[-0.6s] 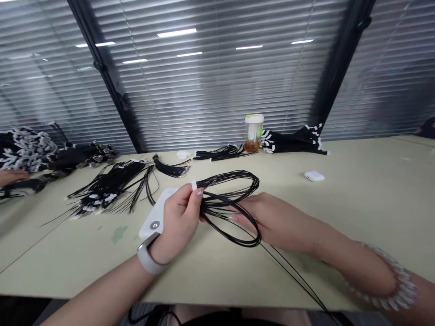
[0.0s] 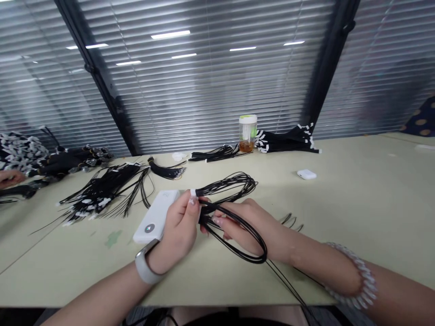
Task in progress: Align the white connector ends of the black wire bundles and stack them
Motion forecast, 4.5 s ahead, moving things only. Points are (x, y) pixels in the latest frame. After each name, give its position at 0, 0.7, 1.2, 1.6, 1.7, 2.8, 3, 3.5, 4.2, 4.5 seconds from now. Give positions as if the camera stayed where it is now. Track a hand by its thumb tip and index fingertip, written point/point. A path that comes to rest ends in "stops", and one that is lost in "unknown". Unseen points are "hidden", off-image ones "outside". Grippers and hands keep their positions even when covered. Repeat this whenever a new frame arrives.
black wire bundle with white connectors: (230, 216) (230, 221) (240, 205) (238, 219) (238, 216) (239, 211) (236, 197) (224, 188) (237, 207) (237, 211)
left hand: (197, 197)/(206, 207) (203, 200)/(209, 206) (220, 182)/(216, 197) (217, 197)/(216, 207) (214, 194)/(216, 203) (215, 189)/(218, 199) (210, 184)/(215, 196) (198, 178)/(207, 188) (213, 183)/(218, 197) (212, 183)/(217, 201)
right hand: (219, 219)/(217, 231) (215, 219)/(218, 235) (224, 208)/(227, 213) (217, 215)/(223, 227) (217, 213)/(224, 224) (234, 209)/(236, 215) (239, 200)/(239, 205) (256, 174)/(254, 177) (253, 177)/(248, 168) (241, 190)/(239, 194)

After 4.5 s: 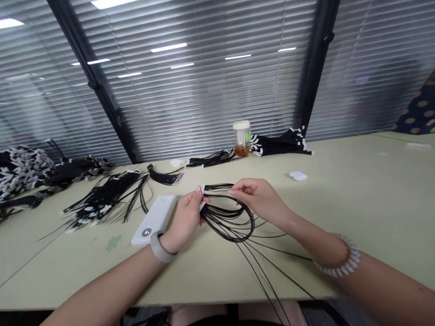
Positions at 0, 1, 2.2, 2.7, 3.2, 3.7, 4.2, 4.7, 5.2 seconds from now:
black wire bundle with white connectors: (228, 213) (230, 218) (231, 221) (236, 231) (235, 225) (223, 199) (232, 210) (234, 215) (236, 222)
left hand: (204, 187)/(209, 204) (205, 189)/(211, 208) (206, 190)/(212, 209) (217, 197)/(219, 217) (216, 194)/(218, 211) (196, 187)/(205, 198) (204, 194)/(210, 207) (206, 197)/(210, 210) (211, 199)/(210, 216)
right hand: (230, 193)/(229, 197) (231, 206)/(227, 204) (232, 206)/(228, 205) (229, 210)/(228, 212) (231, 201)/(234, 205) (230, 203)/(245, 213) (223, 217)/(226, 220) (222, 219)/(227, 228) (222, 215)/(231, 222)

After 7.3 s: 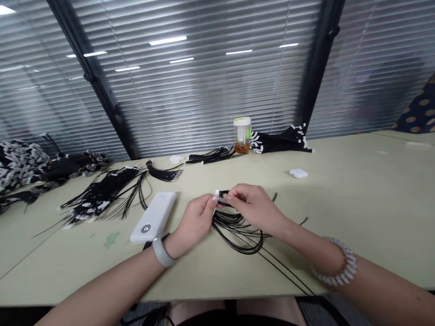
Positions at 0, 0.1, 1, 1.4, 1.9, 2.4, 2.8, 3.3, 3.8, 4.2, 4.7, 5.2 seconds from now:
black wire bundle with white connectors: (237, 224) (237, 224) (238, 225) (239, 225) (237, 228) (242, 204) (232, 185) (225, 176) (229, 190) (229, 192) (220, 180) (219, 183)
left hand: (219, 196)/(223, 211) (219, 196)/(223, 211) (220, 197)/(222, 213) (219, 197)/(222, 211) (219, 199)/(220, 214) (222, 179)/(224, 195) (217, 165)/(218, 177) (213, 160)/(213, 171) (210, 173)/(212, 188) (210, 177)/(214, 188) (204, 164)/(208, 176) (204, 169)/(207, 181)
right hand: (228, 196)/(233, 207) (228, 196)/(234, 208) (228, 194)/(235, 206) (227, 196)/(237, 209) (227, 201)/(232, 212) (244, 193)/(251, 188) (237, 184)/(252, 192) (225, 182)/(224, 186) (226, 198)/(220, 194) (227, 198)/(227, 204) (228, 194)/(220, 192) (227, 189)/(223, 194)

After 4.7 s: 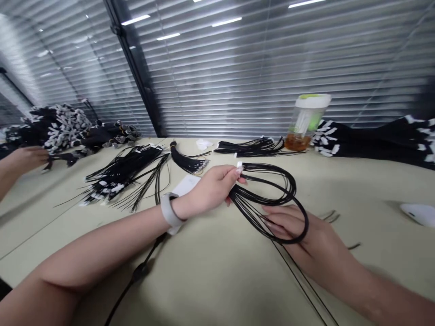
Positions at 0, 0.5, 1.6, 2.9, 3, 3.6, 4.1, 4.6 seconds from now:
black wire bundle with white connectors: (268, 199) (265, 202) (275, 222) (276, 246) (277, 248) (277, 249) (281, 253) (283, 234)
left hand: (246, 167)/(246, 185) (242, 175)/(243, 191) (247, 194)/(243, 209) (260, 203)/(255, 222) (260, 204)/(255, 223) (263, 207)/(256, 226) (263, 212)/(257, 229) (255, 197)/(253, 215)
right hand: (277, 225)/(264, 218) (278, 218)/(268, 221) (275, 225)/(279, 238) (279, 221)/(278, 232) (279, 220)/(278, 232) (279, 222)/(280, 233) (277, 221)/(276, 231) (289, 220)/(326, 228)

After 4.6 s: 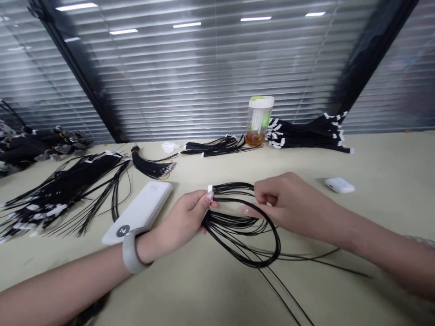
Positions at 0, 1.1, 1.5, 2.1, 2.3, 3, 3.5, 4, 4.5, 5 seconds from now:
black wire bundle with white connectors: (241, 223) (237, 226) (237, 228) (240, 224) (240, 226) (239, 230) (240, 231) (241, 233) (234, 208) (242, 224)
left hand: (215, 194)/(217, 211) (214, 195)/(213, 212) (216, 198)/(215, 214) (216, 197)/(216, 214) (216, 197)/(216, 214) (220, 201)/(220, 218) (223, 203)/(221, 219) (222, 204)/(221, 220) (207, 186)/(210, 199) (213, 198)/(214, 212)
right hand: (244, 209)/(273, 210) (237, 234)/(246, 245) (234, 231)/(246, 246) (285, 148)/(273, 135) (250, 188)/(245, 175) (241, 201)/(250, 214) (237, 203)/(244, 216) (236, 201)/(241, 213) (241, 205)/(267, 210) (237, 232)/(256, 245)

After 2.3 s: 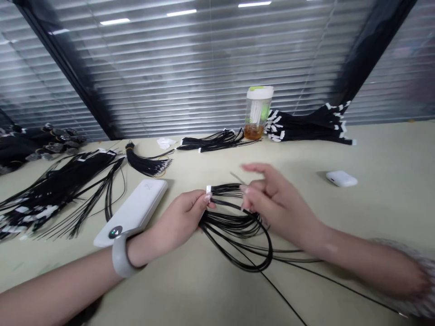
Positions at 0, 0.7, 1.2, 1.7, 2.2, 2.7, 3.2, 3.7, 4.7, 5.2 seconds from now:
black wire bundle with white connectors: (237, 225) (237, 229) (238, 230) (238, 232) (231, 206) (239, 223) (243, 230) (245, 233) (245, 235) (241, 241)
left hand: (213, 195)/(213, 212) (217, 199)/(218, 216) (220, 202)/(218, 218) (219, 202)/(218, 218) (202, 184)/(207, 197) (209, 196)/(210, 210) (214, 201)/(216, 215) (215, 204)/(216, 218) (218, 200)/(217, 219) (220, 204)/(217, 223)
right hand: (248, 185)/(243, 171) (239, 199)/(249, 212) (235, 200)/(242, 214) (234, 198)/(239, 211) (239, 203)/(266, 208) (235, 232)/(254, 245) (229, 235)/(248, 247) (227, 233)/(238, 244) (267, 159)/(256, 147) (238, 209)/(243, 215)

